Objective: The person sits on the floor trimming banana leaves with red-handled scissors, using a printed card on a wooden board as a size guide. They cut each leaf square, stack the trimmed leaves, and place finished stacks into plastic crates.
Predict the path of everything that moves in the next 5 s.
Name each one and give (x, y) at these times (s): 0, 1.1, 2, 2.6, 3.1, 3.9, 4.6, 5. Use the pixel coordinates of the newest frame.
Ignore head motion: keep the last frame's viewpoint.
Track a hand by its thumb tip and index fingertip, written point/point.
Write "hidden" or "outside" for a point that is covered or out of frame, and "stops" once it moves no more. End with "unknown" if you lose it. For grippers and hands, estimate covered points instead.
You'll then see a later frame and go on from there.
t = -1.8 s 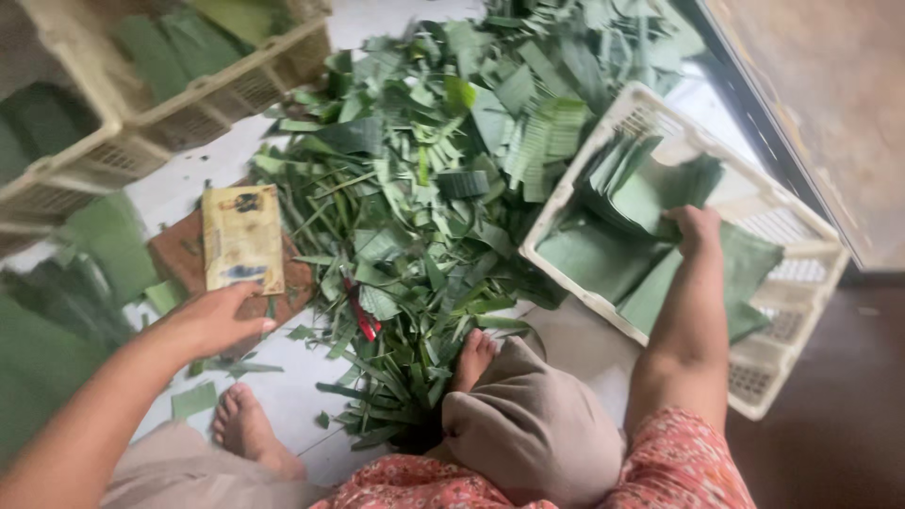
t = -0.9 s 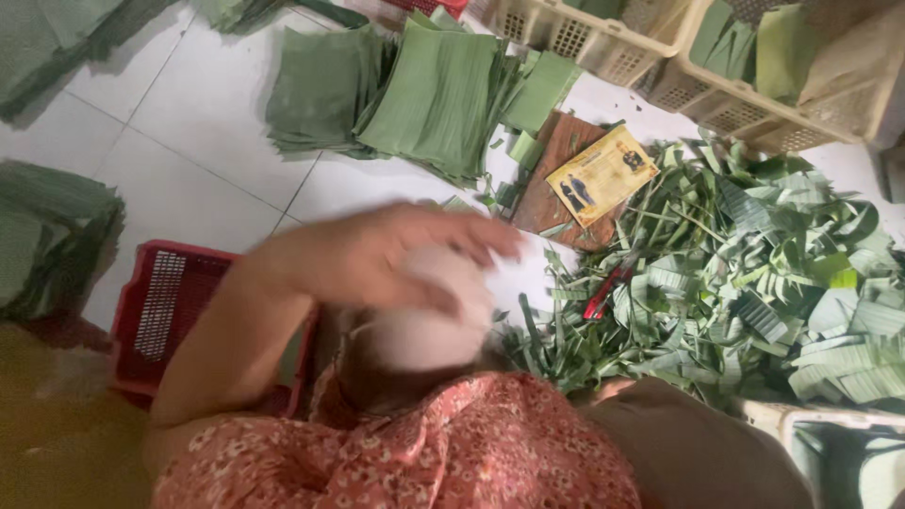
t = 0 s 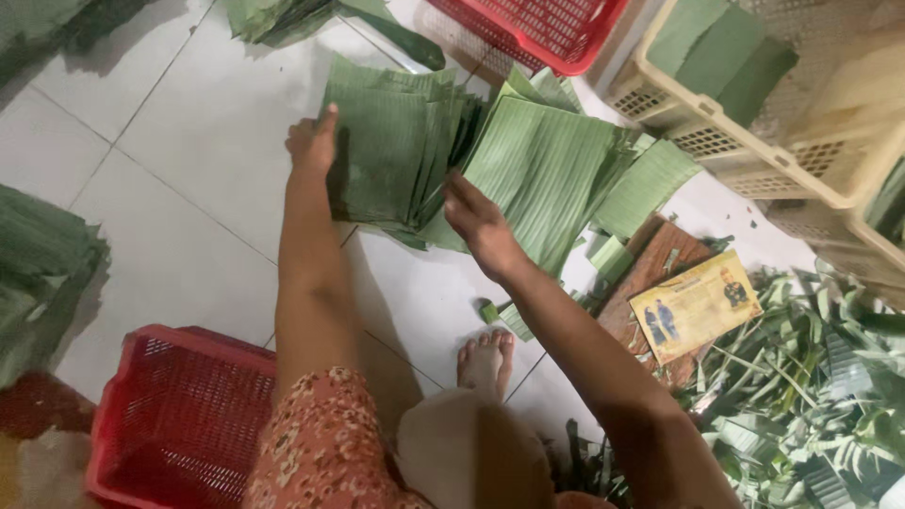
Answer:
yellow printed card: (696, 305) (696, 305) (692, 328) (730, 380) (505, 425) stops
stack of banana leaf sheets: (396, 146) (410, 164) (305, 147) (562, 300) (680, 345) (745, 358) (651, 336) (648, 336)
left hand: (347, 92)/(323, 109) (389, 166)/(379, 165) (280, 194)/(278, 155) (520, 312)/(510, 284) (644, 335)/(643, 309) (654, 373)/(674, 336) (598, 339)/(583, 315) (595, 339)/(588, 312)
right hand: (455, 208)/(458, 179) (427, 178)/(442, 164) (659, 304)/(738, 318) (690, 360)/(728, 364) (737, 391)/(696, 343) (702, 417)/(733, 385) (647, 374)/(702, 374) (665, 360)/(712, 368)

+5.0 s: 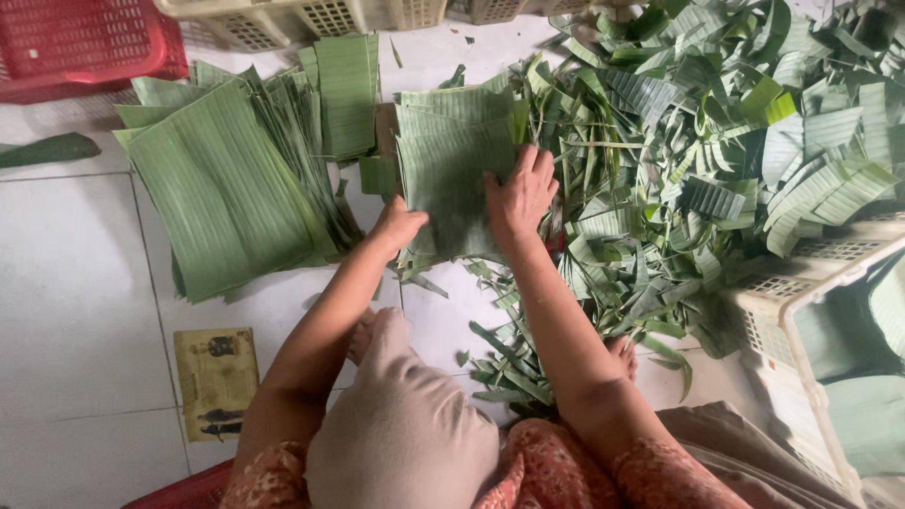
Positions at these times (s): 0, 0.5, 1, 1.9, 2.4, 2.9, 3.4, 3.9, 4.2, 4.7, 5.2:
stack of banana leaf sheets: (455, 173) (454, 177) (430, 145) (450, 187) (479, 137) (478, 158) (485, 156) (478, 205) (493, 191) (484, 195) (479, 198)
left hand: (428, 214)/(413, 196) (402, 161)/(413, 170) (396, 179)/(391, 158) (428, 213)/(381, 186) (421, 194)/(413, 172) (427, 205)/(424, 178) (434, 212)/(419, 183) (420, 207)/(417, 185) (450, 223)/(426, 200) (378, 194)/(406, 188) (390, 212)/(416, 198)
right hand: (486, 179)/(521, 150) (514, 180)/(520, 161) (713, 146)/(707, 103) (485, 196)/(501, 165) (501, 188)/(530, 150) (513, 179)/(498, 169) (508, 209)/(519, 182) (515, 229)/(504, 216) (495, 241)/(508, 227) (455, 247)/(450, 240) (493, 227)/(499, 193)

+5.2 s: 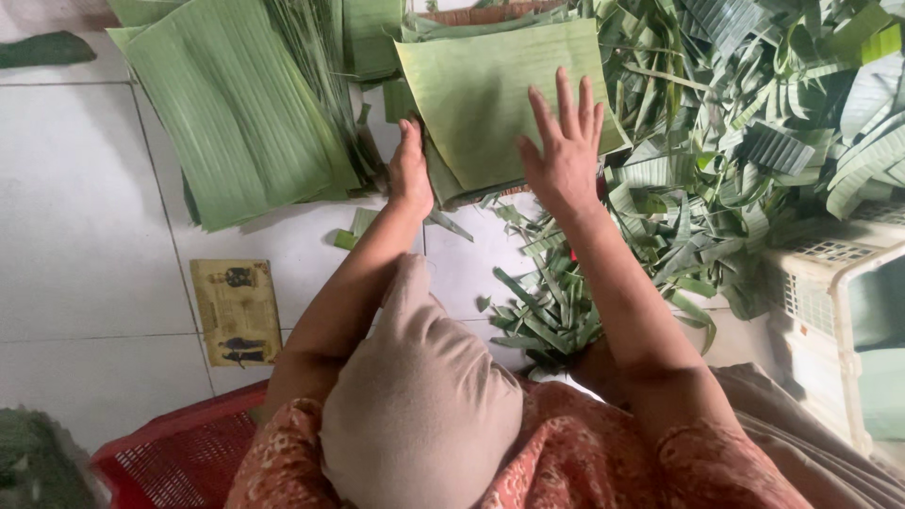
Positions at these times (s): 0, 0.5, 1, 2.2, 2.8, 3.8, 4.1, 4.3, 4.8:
stack of banana leaf sheets: (506, 106) (510, 102) (502, 102) (499, 99) (499, 106) (516, 106) (522, 116) (521, 109) (521, 109)
left hand: (401, 118)/(432, 106) (424, 123)/(421, 111) (433, 145)/(434, 145) (443, 181)/(433, 185) (436, 172)/(436, 175) (451, 170)/(446, 177) (444, 177)/(445, 179) (356, 200)/(344, 198) (275, 306)/(214, 333)
right hand: (521, 141)/(532, 97) (466, 156)/(504, 92) (494, 196)/(475, 136) (497, 158)/(484, 137) (492, 190)/(478, 141) (522, 173)/(498, 137) (515, 185)/(493, 144) (501, 208)/(512, 143) (473, 253)/(463, 220)

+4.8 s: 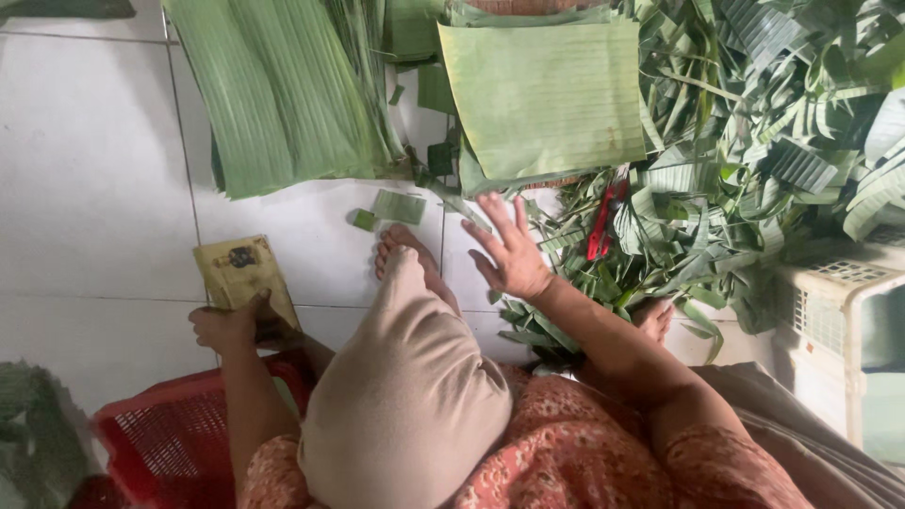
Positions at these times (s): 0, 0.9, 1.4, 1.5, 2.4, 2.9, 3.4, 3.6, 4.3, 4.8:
yellow printed card: (247, 287) (253, 124) (527, 98) (522, 99) (514, 95) (508, 93) (497, 79) (492, 81) (496, 78) (499, 77)
stack of banana leaf sheets: (543, 102) (543, 102) (500, 105) (497, 106) (497, 103) (498, 103) (481, 85) (478, 83) (483, 84) (486, 85)
red-handled knife: (605, 215) (605, 215) (605, 215) (605, 215) (605, 215) (605, 215) (605, 215) (605, 215) (722, 150) (566, 69)
left hand: (270, 290)/(205, 312) (235, 189)/(221, 177) (456, 110)/(439, 109) (451, 109)/(430, 110) (443, 105)/(428, 114) (470, 125)/(444, 47) (476, 160)/(499, 76) (472, 157)/(499, 67) (480, 157)/(504, 61) (473, 149)/(506, 67)
right hand: (475, 253)/(467, 219) (372, 193)/(390, 121) (537, 111)/(574, 75) (534, 113)/(570, 83) (527, 107)/(565, 81) (521, 103)/(559, 77) (574, 108)/(583, 98) (562, 183)/(578, 192) (653, 158)/(668, 167) (530, 117)/(548, 94)

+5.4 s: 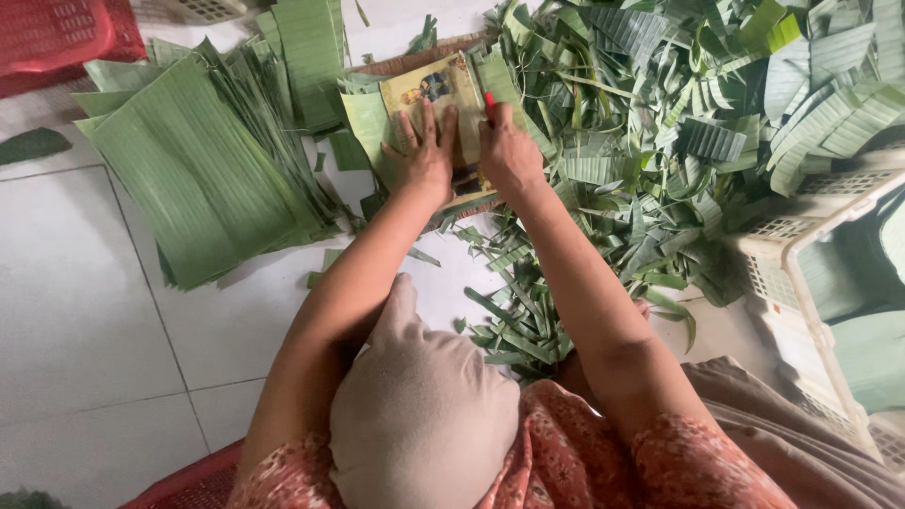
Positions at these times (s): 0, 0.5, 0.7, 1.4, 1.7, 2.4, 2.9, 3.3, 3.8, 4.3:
red-handled knife: (486, 96) (475, 87) (470, 84) (501, 172) (506, 197) (484, 69) (486, 84) (483, 89) (519, 193) (534, 195)
left hand: (447, 185)/(450, 105) (454, 202)/(445, 107) (448, 197)/(443, 106) (445, 189)/(440, 98) (445, 192)/(441, 96) (452, 193)/(447, 99) (458, 202)/(450, 108) (454, 198)/(444, 108) stops
right hand: (483, 123)/(498, 113) (470, 117)/(486, 109) (466, 110)/(482, 102) (500, 208)/(516, 198) (505, 232)/(520, 224) (487, 115)/(503, 110) (480, 109)/(496, 105) (476, 118)/(491, 113) (511, 221)/(526, 215) (533, 210)/(550, 208)

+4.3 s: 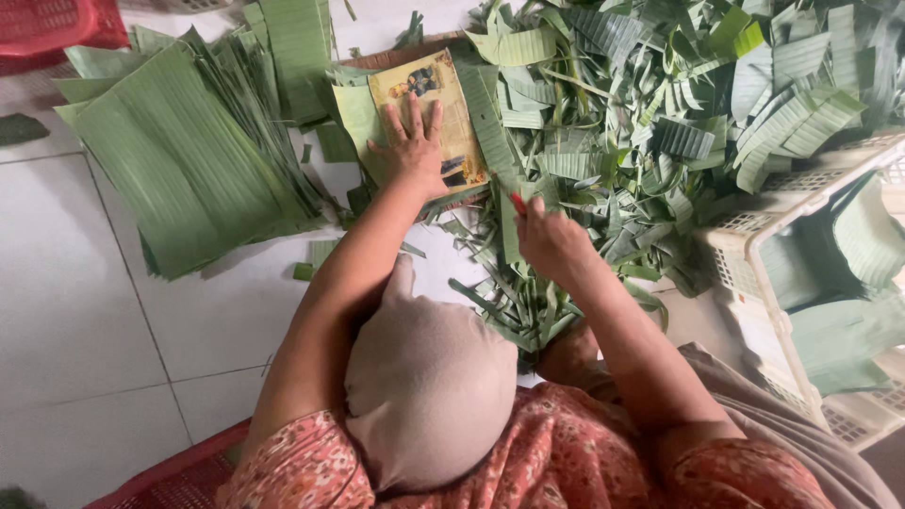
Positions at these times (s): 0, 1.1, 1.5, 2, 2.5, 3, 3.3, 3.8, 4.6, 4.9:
yellow printed card: (428, 126) (422, 121) (426, 121) (424, 125) (425, 118) (425, 118) (423, 120) (419, 114) (410, 118) (409, 119)
stack of banana leaf sheets: (412, 131) (405, 126) (409, 127) (406, 132) (407, 124) (408, 124) (406, 126) (401, 121) (391, 123) (390, 124)
red-handled knife: (515, 198) (499, 200) (509, 141) (456, 68) (506, 200) (469, 70) (461, 78) (510, 186) (564, 93) (550, 109)
left hand: (443, 192)/(435, 100) (436, 186)/(431, 93) (433, 171)/(434, 84) (442, 189)/(432, 97) (438, 186)/(432, 92) (440, 186)/(432, 92) (441, 186)/(432, 94) (435, 182)/(427, 88) (426, 188)/(416, 92) (423, 184)/(417, 92)
right hand: (516, 210)/(533, 209) (497, 223)/(513, 220) (510, 170)/(528, 172) (450, 83)/(468, 82) (504, 223)/(519, 219) (465, 87)/(485, 83) (460, 97)/(476, 96) (506, 212)/(519, 207) (556, 95)/(571, 101) (544, 132)/(556, 135)

